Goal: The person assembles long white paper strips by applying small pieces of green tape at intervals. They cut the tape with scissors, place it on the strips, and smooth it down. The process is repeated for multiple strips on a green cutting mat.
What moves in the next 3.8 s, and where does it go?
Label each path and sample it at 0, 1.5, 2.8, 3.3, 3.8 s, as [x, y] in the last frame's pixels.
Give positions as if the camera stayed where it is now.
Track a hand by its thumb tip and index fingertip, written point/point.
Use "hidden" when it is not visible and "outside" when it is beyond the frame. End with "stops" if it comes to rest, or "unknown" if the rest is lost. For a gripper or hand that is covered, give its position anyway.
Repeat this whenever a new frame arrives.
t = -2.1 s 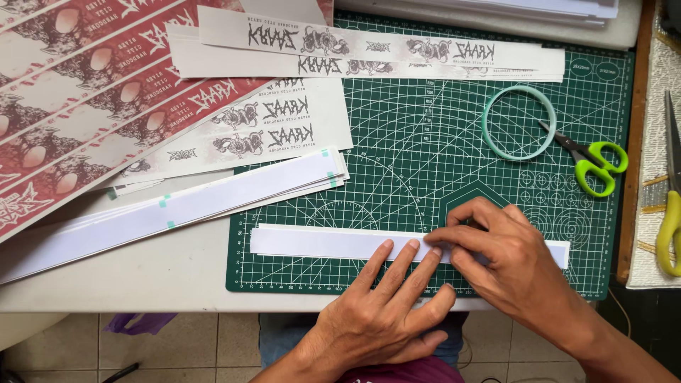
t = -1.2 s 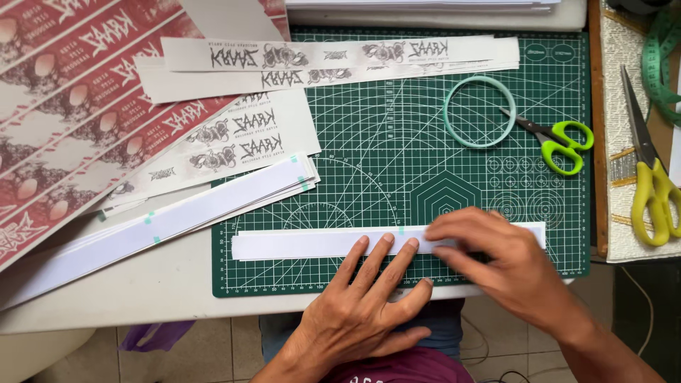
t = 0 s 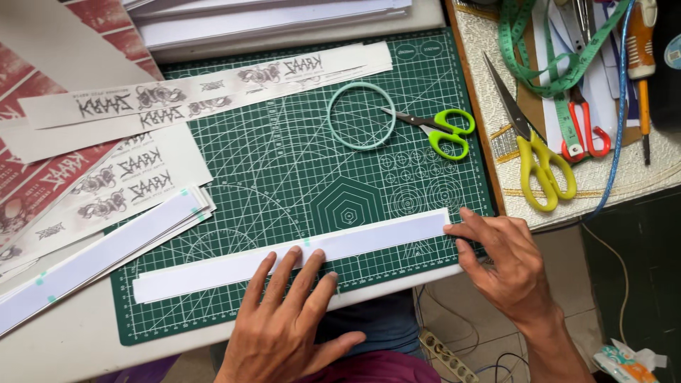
left hand: [362, 337]/[327, 278] [476, 336]/[443, 260] stops
right hand: [460, 243]/[467, 207] [441, 208]/[440, 197] [461, 228]/[451, 207] [451, 230]/[443, 214] [449, 224]/[443, 211]

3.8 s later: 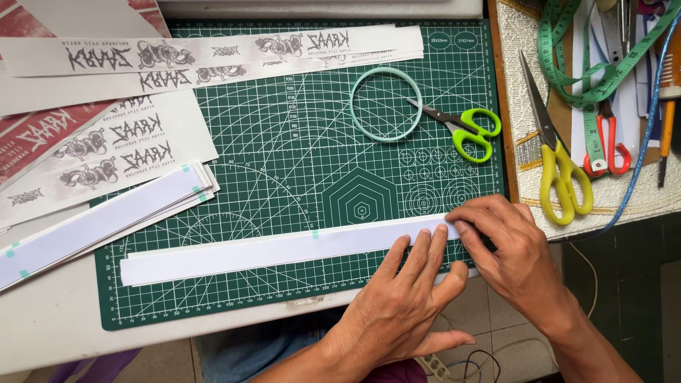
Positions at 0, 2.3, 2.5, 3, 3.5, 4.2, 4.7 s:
left hand: [476, 341]/[449, 263] [227, 344]/[148, 294] [223, 346]/[138, 292] [216, 353]/[132, 287] [219, 346]/[153, 282] [222, 341]/[155, 273] [219, 337]/[154, 269]

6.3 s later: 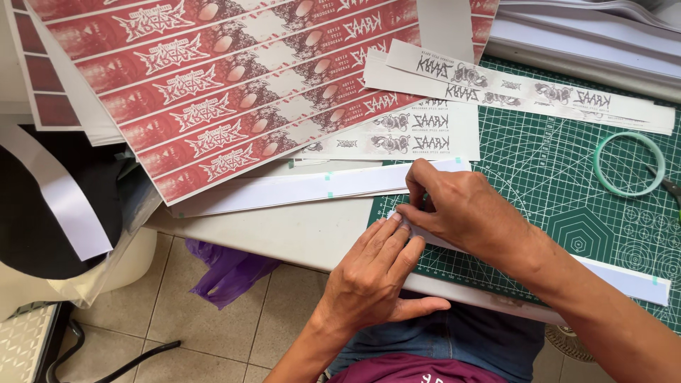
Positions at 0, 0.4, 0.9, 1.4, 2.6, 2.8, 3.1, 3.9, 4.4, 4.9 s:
green tape roll: [628, 164] [628, 164] [628, 164] [628, 164] [628, 164] [628, 164] [628, 164] [664, 231] outside [617, 281]
left hand: [449, 305]/[414, 238] [448, 304]/[413, 239] [447, 304]/[414, 238] [435, 296]/[397, 231] [426, 282]/[385, 222] [431, 277]/[391, 219] [520, 248]/[516, 219] [671, 207]/[647, 206] outside [641, 346]/[644, 340]
right hand: [402, 210]/[416, 190] [399, 209]/[415, 190] [456, 234]/[460, 219] [458, 278]/[467, 252] [577, 311]/[601, 293] [593, 314]/[619, 299] [647, 338]/[667, 326] outside outside [646, 345]/[654, 298]

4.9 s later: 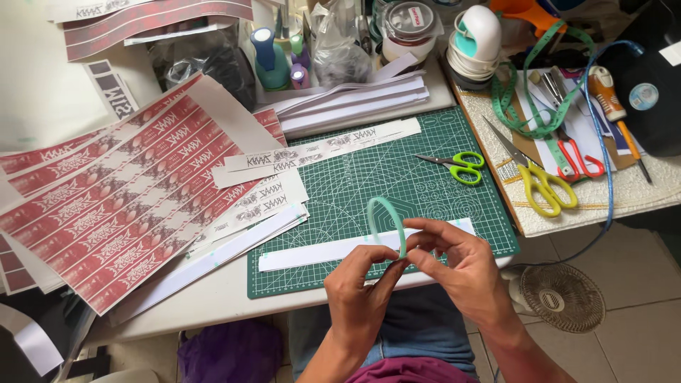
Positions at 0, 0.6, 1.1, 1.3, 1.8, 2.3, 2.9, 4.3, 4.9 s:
green tape roll: [386, 228] [379, 232] [390, 261] [399, 274] [395, 289] [391, 304] [389, 354] [367, 346] [367, 345]
small green-handled scissors: [454, 165] [454, 165] [454, 165] [454, 165] [454, 165] [454, 165] [454, 165] [424, 302] [423, 301]
left hand: [403, 260]/[392, 254] [400, 262]/[390, 259] [412, 281]/[395, 238] [422, 297]/[398, 241] [424, 326]/[392, 242] [424, 328]/[397, 248] outside/[396, 301] [383, 379]/[374, 284] [384, 381]/[375, 285]
right hand: [412, 258]/[408, 227] [413, 252]/[408, 238] [399, 248]/[406, 237] [401, 245]/[408, 235] [398, 248]/[402, 243] [395, 252]/[399, 248] [450, 234]/[440, 224] [438, 339]/[402, 302] [437, 338]/[401, 303]

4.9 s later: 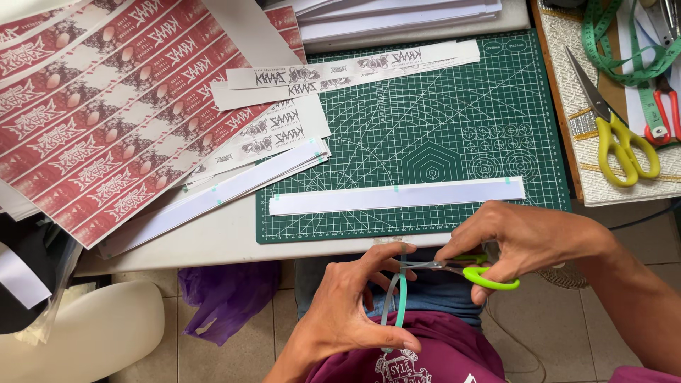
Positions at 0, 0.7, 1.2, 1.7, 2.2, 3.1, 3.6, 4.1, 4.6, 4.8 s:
green tape roll: [394, 306] [392, 294] [399, 293] [399, 296] [399, 306] [391, 306] [392, 306] [392, 306] [383, 290] [376, 279]
small green-handled scissors: [463, 267] [485, 239] [431, 236] [434, 232] [430, 232] [456, 276] [456, 274] [454, 273] [475, 212] [476, 135]
left hand: [419, 353]/[408, 244] [421, 339]/[391, 222] [433, 336]/[395, 226] [424, 327]/[400, 245] [422, 339]/[403, 247] [410, 341]/[393, 247] [412, 344]/[394, 248] [411, 344]/[394, 248] [408, 319]/[378, 225] [404, 303]/[366, 217]
right hand: [477, 310]/[433, 264] [473, 289]/[438, 243] [409, 262]/[408, 234] [412, 252]/[413, 224] [410, 255]/[409, 225] [464, 323]/[429, 276] [463, 319]/[432, 275] [461, 316]/[426, 270] [458, 230]/[445, 201] [470, 151]/[485, 132]

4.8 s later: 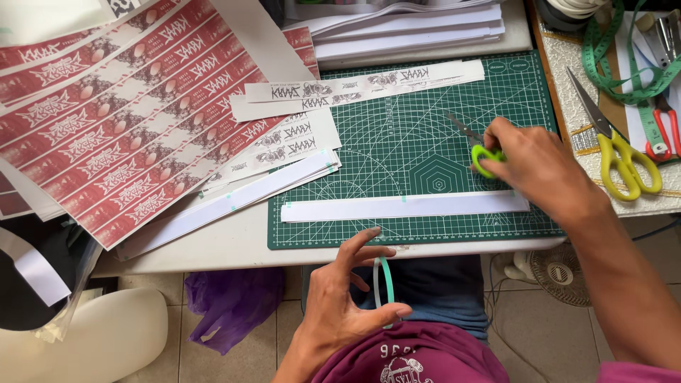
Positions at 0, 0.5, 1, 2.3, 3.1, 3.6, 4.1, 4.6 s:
green tape roll: [383, 287] [381, 262] [412, 131] [397, 119] stops
small green-handled scissors: [481, 150] [472, 130] stops
left hand: [411, 311]/[375, 227] [406, 276]/[353, 201] [377, 246]/[342, 191] [388, 213]/[387, 185] [393, 206]/[396, 192] [395, 206]/[390, 195] [400, 209]/[390, 197] [401, 208]/[391, 199]
right hand: [476, 165]/[490, 147] [439, 218]/[432, 206] [428, 166]/[418, 162] [449, 254]/[448, 240] [446, 252]/[442, 244] [446, 256]/[444, 247] [446, 256]/[445, 247] [450, 260]/[441, 248]

